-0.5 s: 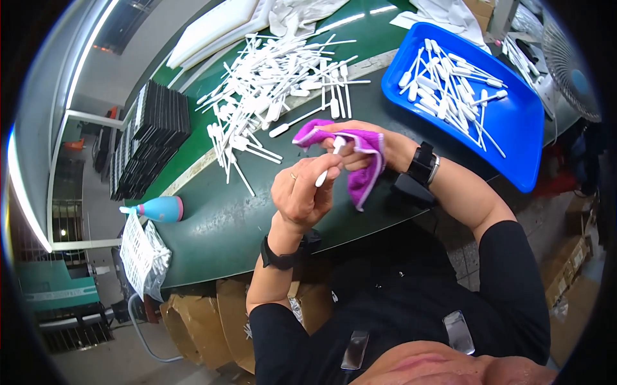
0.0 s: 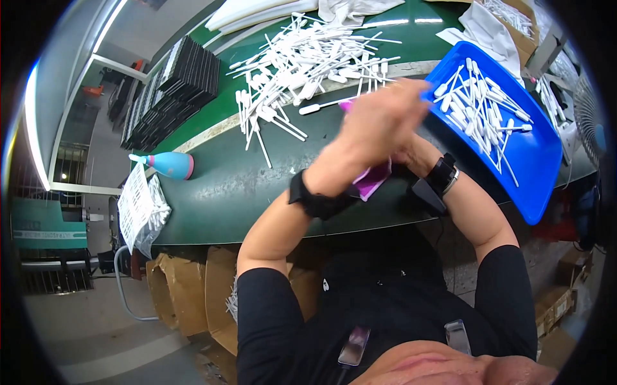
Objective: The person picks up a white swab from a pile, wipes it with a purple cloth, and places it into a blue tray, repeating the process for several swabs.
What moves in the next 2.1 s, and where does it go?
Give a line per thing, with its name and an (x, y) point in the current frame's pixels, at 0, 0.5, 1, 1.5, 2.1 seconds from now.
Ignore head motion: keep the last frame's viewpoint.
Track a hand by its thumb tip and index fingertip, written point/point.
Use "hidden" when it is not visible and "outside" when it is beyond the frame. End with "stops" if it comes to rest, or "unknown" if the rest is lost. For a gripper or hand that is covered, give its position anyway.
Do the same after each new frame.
purple cloth: (372, 177) (379, 124) (389, 112) (389, 118) (384, 118)
white swab: (328, 104) (328, 108) (346, 182) (319, 113) (320, 112)
left hand: (426, 103)/(426, 88) (311, 107)/(304, 111) (351, 188)/(325, 187) (322, 114)/(328, 112) (329, 116)/(335, 107)
right hand: (374, 102)/(354, 113) (388, 81)/(367, 88) (401, 69)/(378, 72) (398, 74)/(376, 77) (392, 75)/(374, 82)

